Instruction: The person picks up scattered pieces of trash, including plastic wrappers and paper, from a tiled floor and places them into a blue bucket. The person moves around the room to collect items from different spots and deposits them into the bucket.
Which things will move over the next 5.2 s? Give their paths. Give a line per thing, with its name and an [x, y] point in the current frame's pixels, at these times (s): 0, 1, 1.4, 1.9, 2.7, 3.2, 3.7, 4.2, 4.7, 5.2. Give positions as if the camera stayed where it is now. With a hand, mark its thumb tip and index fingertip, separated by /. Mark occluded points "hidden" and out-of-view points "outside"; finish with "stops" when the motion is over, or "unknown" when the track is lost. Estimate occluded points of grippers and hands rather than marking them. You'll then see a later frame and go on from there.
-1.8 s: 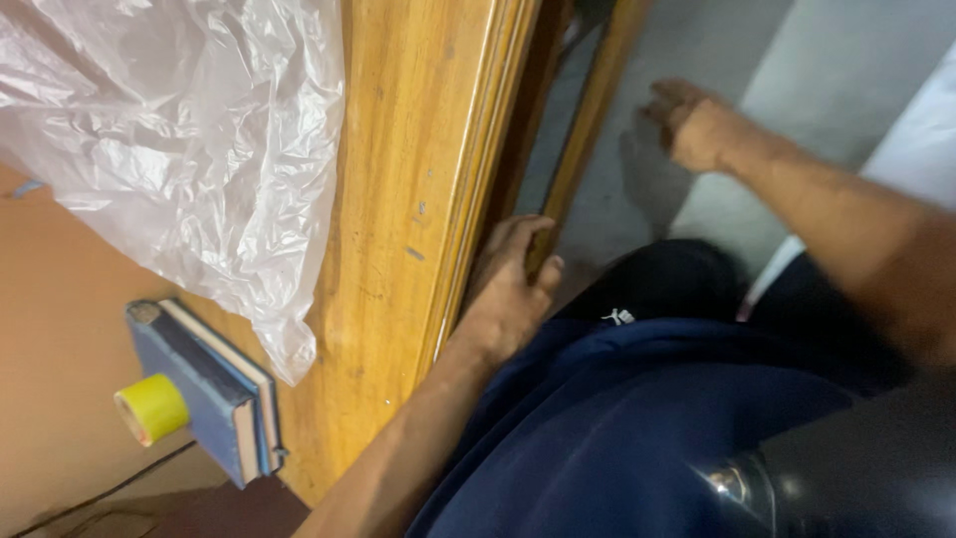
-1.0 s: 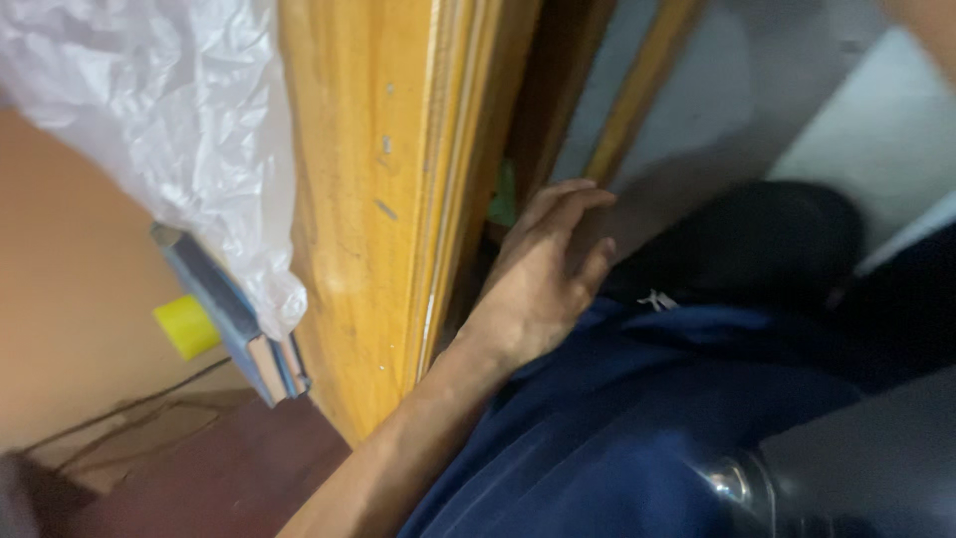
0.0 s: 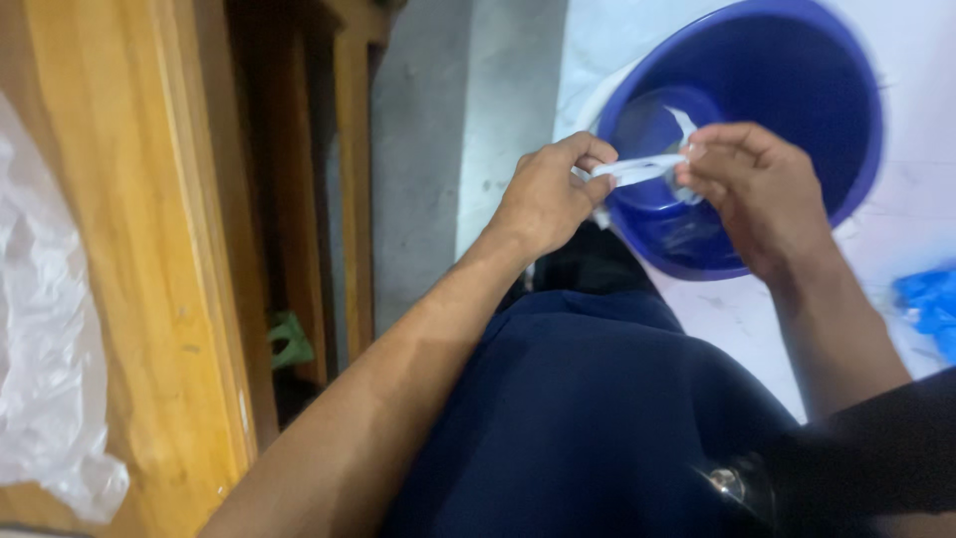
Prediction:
curled white paper strip: [642, 167] [675, 116] [675, 116] [675, 116] [675, 116] [675, 116] [675, 116] [675, 116] [675, 116] hidden
tiny yellowish scrap: [409, 72] [409, 72] hidden hidden [672, 149] [712, 154] hidden hidden hidden hidden
left hand: [611, 182]/[610, 161] [499, 109]/[503, 96] [425, 92]/[425, 66] [434, 98]/[435, 86] [671, 125]/[675, 119] [725, 152]/[725, 147] [665, 132]/[678, 124] [692, 235]/[717, 216] outside outside
right hand: [696, 152]/[692, 140] [706, 138]/[690, 131] [591, 131]/[578, 121] [608, 178]/[597, 170] [697, 172]/[688, 160] [732, 152]/[731, 142] [702, 200]/[694, 193] [751, 331]/[743, 316] outside outside

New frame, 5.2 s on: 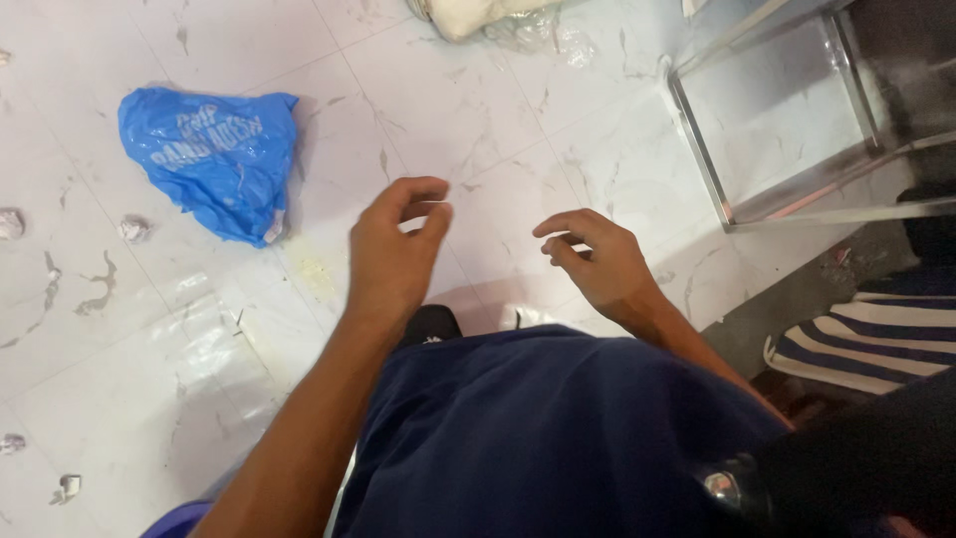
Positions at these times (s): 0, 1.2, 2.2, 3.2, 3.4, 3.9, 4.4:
torn white paper strip: [665, 67] [665, 67] [665, 67] [653, 110] [635, 105] outside outside
left hand: [447, 206]/[445, 187] [667, 65]/[660, 60] outside [664, 45]/[651, 48] [660, 44]/[649, 40] outside outside
right hand: [555, 246]/[541, 237] [717, 142]/[705, 135] [693, 93]/[682, 90] [636, 144]/[640, 121] [624, 139]/[619, 134] outside outside

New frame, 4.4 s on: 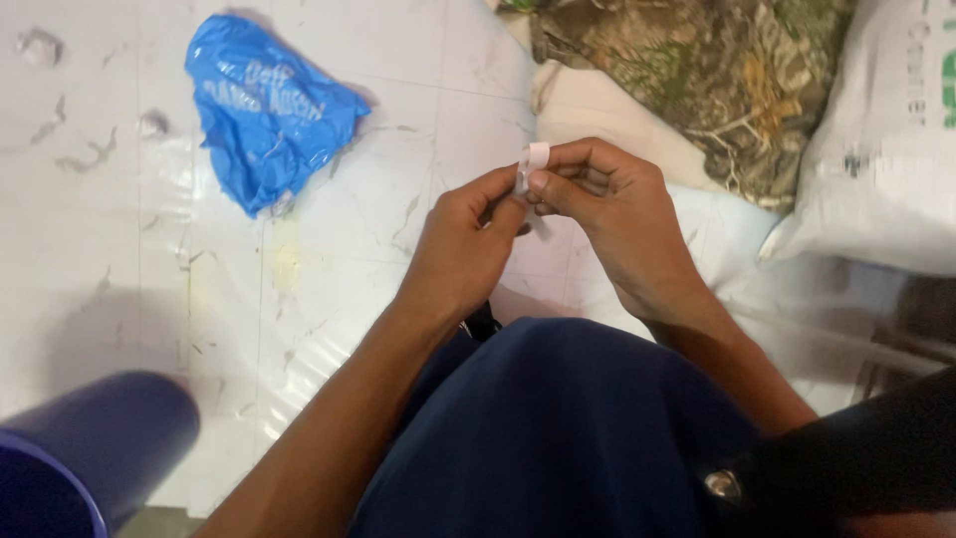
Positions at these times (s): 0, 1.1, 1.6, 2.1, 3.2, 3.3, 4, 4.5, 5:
torn white paper strip: [530, 167] [255, 220] [105, 493] outside outside outside outside outside outside
left hand: [527, 193]/[545, 170] [262, 224]/[274, 210] [92, 501]/[122, 452] outside outside outside outside outside outside
right hand: [536, 181]/[529, 172] [290, 191]/[262, 187] [129, 458]/[111, 466] outside outside outside outside outside outside

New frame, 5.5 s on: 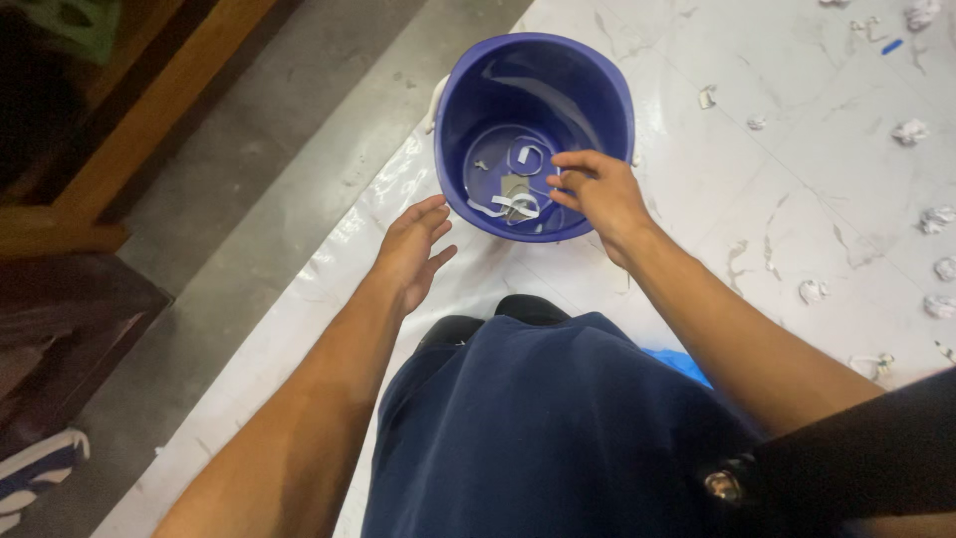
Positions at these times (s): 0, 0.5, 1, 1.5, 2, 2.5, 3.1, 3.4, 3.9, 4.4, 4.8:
left hand: [442, 213]/[446, 200] [417, 306]/[423, 286] [305, 491]/[310, 456] outside outside outside outside outside outside outside outside
right hand: [568, 174]/[553, 163] [509, 245]/[491, 243] [371, 379]/[363, 381] [233, 520]/[235, 518] outside [20, 515]/[36, 510] outside outside outside outside outside

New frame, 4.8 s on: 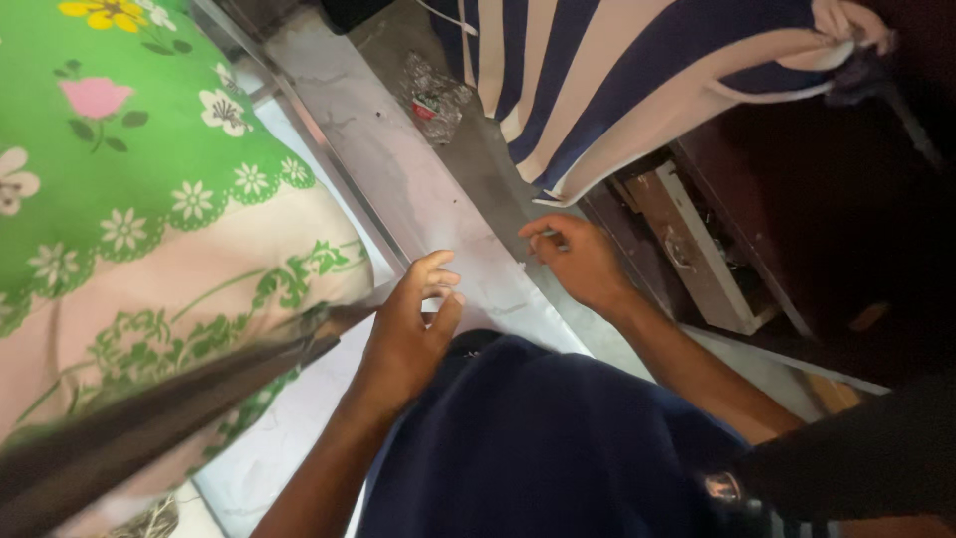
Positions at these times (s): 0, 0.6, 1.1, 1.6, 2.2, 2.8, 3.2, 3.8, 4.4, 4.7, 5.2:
clear plastic wrapper with red print: [433, 102] [433, 102] hidden hidden [488, 236] [604, 401] outside hidden hidden outside outside
left hand: [462, 299]/[450, 256] [449, 277]/[378, 225] [432, 284]/[380, 232] [427, 282]/[392, 234] [432, 289]/[393, 238] [615, 433]/[619, 407] outside unknown
right hand: [537, 240]/[526, 232] [497, 210]/[487, 200] [458, 201]/[451, 180] [463, 212]/[461, 195] [500, 256]/[506, 245] [636, 417]/[622, 410] outside unknown

